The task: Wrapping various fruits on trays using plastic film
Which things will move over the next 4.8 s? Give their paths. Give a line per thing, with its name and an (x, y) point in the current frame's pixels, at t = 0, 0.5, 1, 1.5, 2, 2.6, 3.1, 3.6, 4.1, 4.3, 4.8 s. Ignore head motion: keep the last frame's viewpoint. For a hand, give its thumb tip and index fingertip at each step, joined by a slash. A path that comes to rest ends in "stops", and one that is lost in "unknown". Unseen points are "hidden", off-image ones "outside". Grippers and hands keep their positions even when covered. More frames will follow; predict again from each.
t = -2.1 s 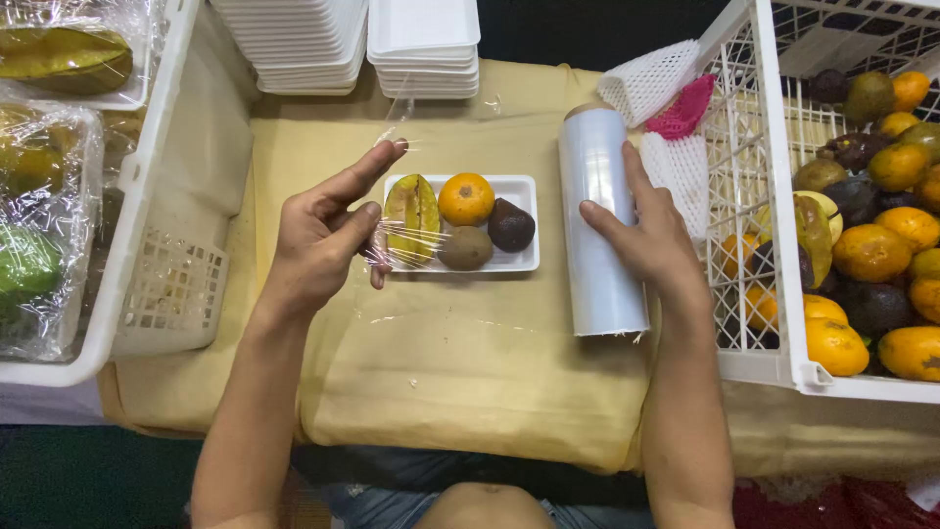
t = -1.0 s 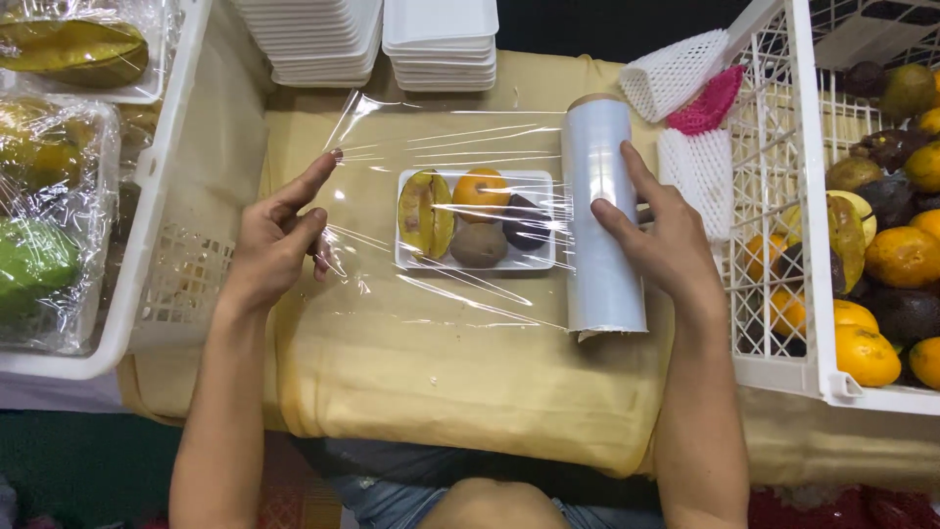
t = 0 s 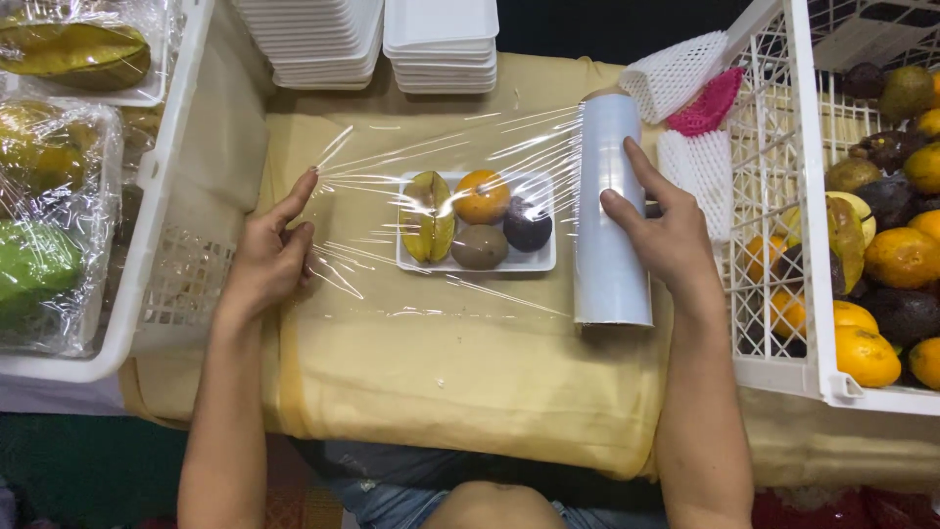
roll of plastic film: (613, 209) (628, 214) (627, 218) (627, 220) (616, 233) stops
white foam tray of mixed fruit: (476, 220) (476, 220) (476, 220) (476, 220) (478, 225) (476, 221) (482, 214) (488, 208) stops
left hand: (302, 230)/(315, 175) (297, 225)/(301, 163) (347, 223)/(345, 200) (323, 212)/(316, 203) (441, 234)/(385, 186) (457, 243)/(394, 190) (443, 216)/(400, 169) (477, 222)/(419, 138) (480, 222)/(426, 142) (480, 217)/(429, 135) (474, 224)/(436, 147)
right hand: (604, 193)/(628, 142) (610, 199)/(623, 155) (602, 203)/(619, 154) (607, 217)/(635, 158) (556, 241)/(583, 183) (498, 253)/(558, 191) (511, 244)/(553, 196) (516, 241)/(557, 197) (516, 241)/(557, 197) (515, 243)/(558, 197) (511, 256)/(566, 191)

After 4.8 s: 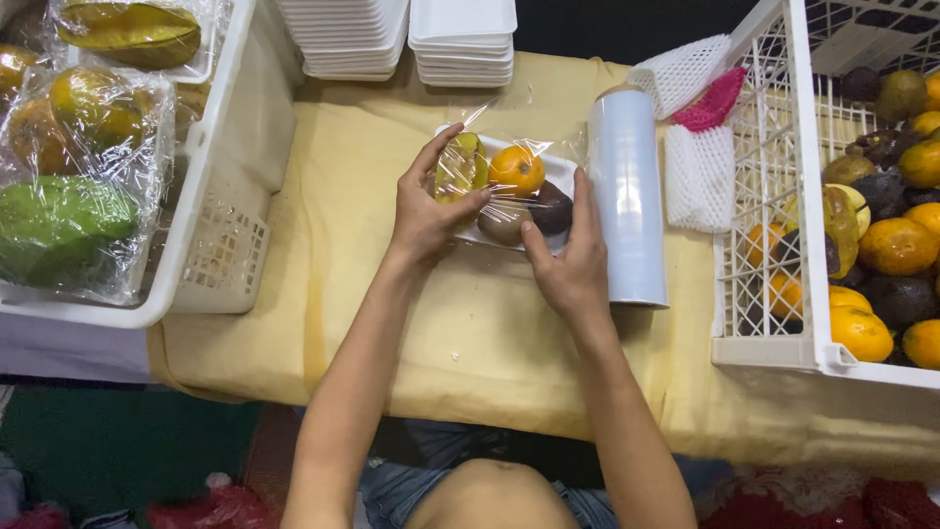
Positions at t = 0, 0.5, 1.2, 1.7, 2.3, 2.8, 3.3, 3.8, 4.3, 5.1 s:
roll of plastic film: (629, 197) (638, 199) (561, 194) (508, 190) (456, 213) (404, 227) (404, 227) (404, 227) (394, 221) (406, 221)
white foam tray of mixed fruit: (504, 188) (512, 189) (450, 172) (423, 164) (473, 152) (511, 155) (524, 173) (539, 174) (561, 184) (563, 180)
left hand: (491, 198)/(458, 126) (488, 192)/(450, 124) (408, 178)/(362, 111) (363, 172)/(326, 99) (410, 163)/(374, 101) (465, 181)/(407, 112) (481, 192)/(419, 113) (417, 190)/(411, 137) (462, 247)/(472, 225) (440, 212)/(439, 213)
right hand: (525, 228)/(577, 169) (655, 195)/(679, 154) (600, 185)/(606, 149) (532, 182)/(536, 138) (524, 191)/(525, 176) (604, 139)/(543, 120) (560, 165)/(591, 100) (588, 164)/(613, 109) (610, 175)/(631, 125) (614, 176)/(636, 133)

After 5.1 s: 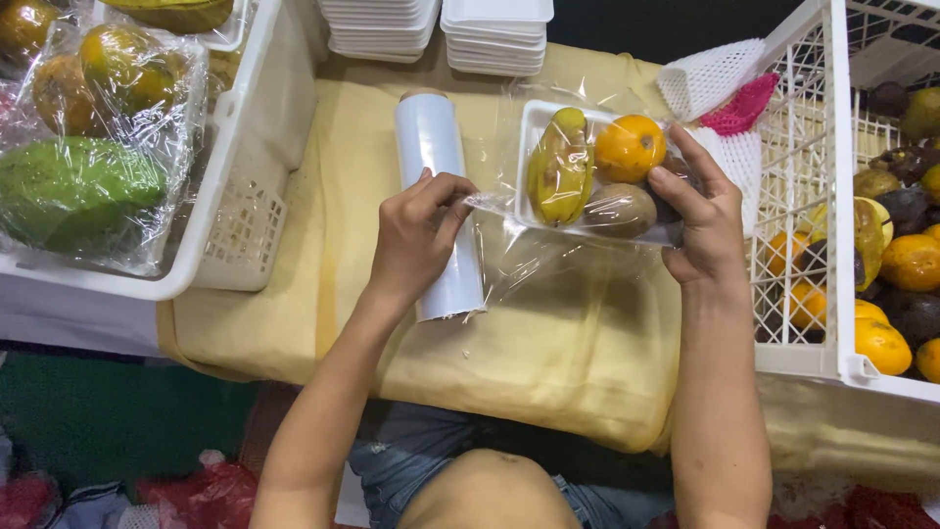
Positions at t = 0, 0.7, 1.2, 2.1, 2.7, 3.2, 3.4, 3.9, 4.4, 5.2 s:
roll of plastic film: (439, 206) (438, 204) (428, 206) (397, 159) (489, 125) (523, 151) (529, 148) (549, 158) (603, 180) (631, 189)
white foam tray of mixed fruit: (604, 175) (610, 176) (601, 189) (583, 200) (477, 199) (471, 211) (467, 211) (466, 201) stops
left hand: (475, 199)/(473, 200) (503, 258)/(501, 255) (465, 236)/(457, 185) (392, 200)/(351, 125) (458, 132)/(454, 65) (514, 174)/(486, 122) (522, 182)/(486, 122) (485, 199)/(465, 149) (496, 214)/(478, 154) (495, 216)/(479, 155)
right hand: (654, 174)/(678, 131) (663, 172)/(678, 134) (647, 183)/(668, 140) (601, 194)/(648, 137) (505, 182)/(543, 153) (538, 181)/(541, 178) (600, 120)/(584, 99) (557, 150)/(586, 106) (612, 173)/(637, 125) (614, 190)/(636, 145)

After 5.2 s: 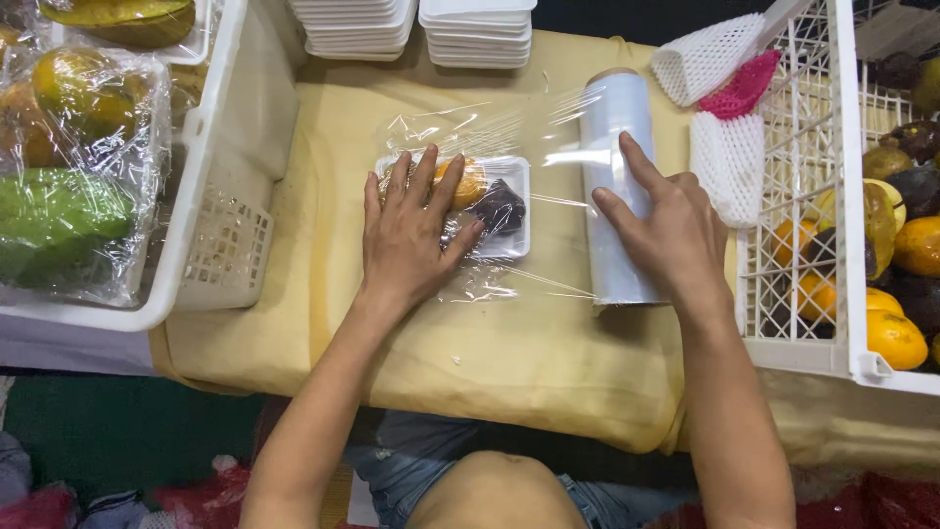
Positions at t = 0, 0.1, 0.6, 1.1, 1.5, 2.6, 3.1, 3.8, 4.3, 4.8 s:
left hand: (481, 224)/(462, 159) (482, 223)/(461, 161) (481, 224)/(462, 157) (574, 210)/(595, 193) (576, 209)/(590, 208) (571, 196)/(595, 199) (586, 235)/(591, 234) (601, 270)/(597, 258) (589, 300)/(583, 278) (550, 309)/(533, 312)
right hand: (604, 191)/(626, 141) (603, 192)/(626, 143) (623, 187)/(610, 177) (598, 225)/(602, 198) (608, 223)/(607, 203) (612, 223)/(614, 193) (610, 192)/(628, 137) stops

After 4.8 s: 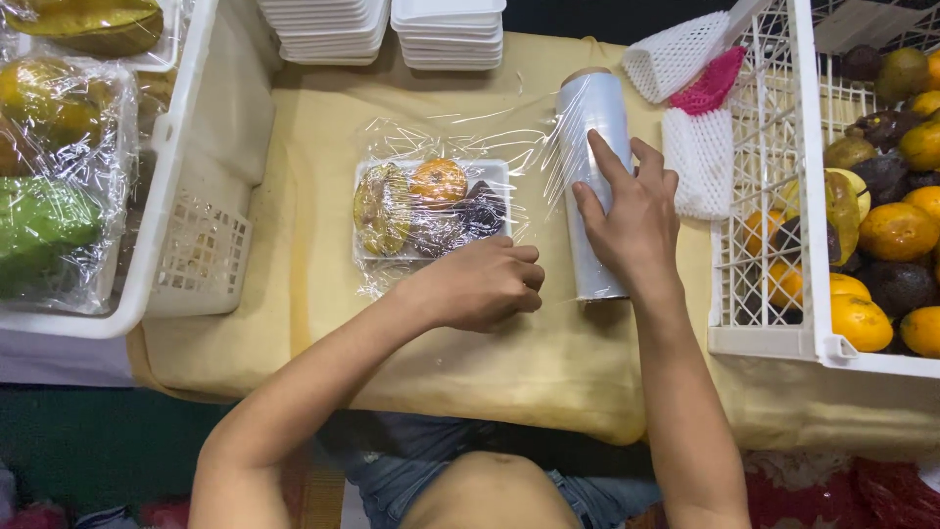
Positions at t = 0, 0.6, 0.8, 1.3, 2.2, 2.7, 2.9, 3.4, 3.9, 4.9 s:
roll of plastic film: (599, 185) (600, 186) (601, 188) (604, 188) (605, 188) (603, 189) (601, 189) (602, 190) (620, 187) (673, 193)
left hand: (526, 306)/(510, 310) (530, 383)/(533, 381) (559, 244)/(562, 237) (564, 168)/(573, 176) (553, 114)/(552, 128) (548, 99)/(571, 97) (552, 96)/(560, 110) (524, 64)/(531, 67) (536, 74)/(544, 41) (512, 114)/(505, 112)
right hand: (580, 189)/(594, 136) (586, 185)/(597, 135) (591, 183)/(598, 135) (596, 180)/(597, 137) (596, 182)/(600, 136) (593, 183)/(595, 138) (595, 183)/(596, 139) (598, 185)/(598, 141) (627, 176)/(630, 134) (533, 190)/(553, 154)

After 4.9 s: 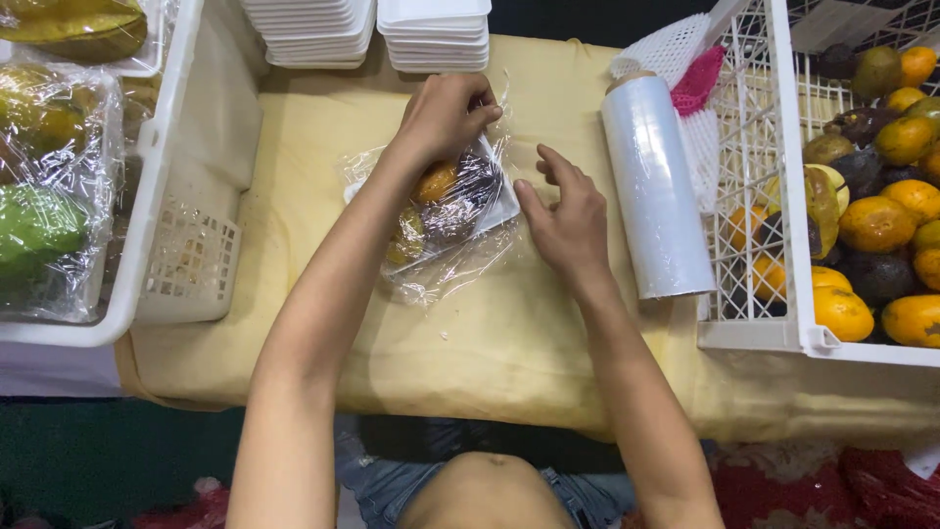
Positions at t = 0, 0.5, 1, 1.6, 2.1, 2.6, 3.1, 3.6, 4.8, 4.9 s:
white foam tray of mixed fruit: (433, 201) (435, 203) (447, 211) (441, 218) (435, 221) (444, 225) (442, 228) (444, 234) (447, 238) (452, 234)
left hand: (499, 112)/(492, 110) (501, 105)/(494, 109) (512, 116)/(508, 119) (509, 120)/(510, 122) (499, 116)/(509, 108) (499, 109)/(494, 96) (415, 177)/(410, 163) (411, 163)/(412, 162) (376, 177)/(386, 148) (377, 154)/(379, 130)
right hand: (520, 187)/(539, 151) (544, 172)/(545, 185) (537, 197)/(540, 193) (549, 188)/(554, 157) (464, 192)/(513, 135) (481, 192)/(523, 143) (482, 179)/(503, 162) (501, 162)/(517, 154) (411, 261)/(402, 135) (412, 252)/(408, 131)

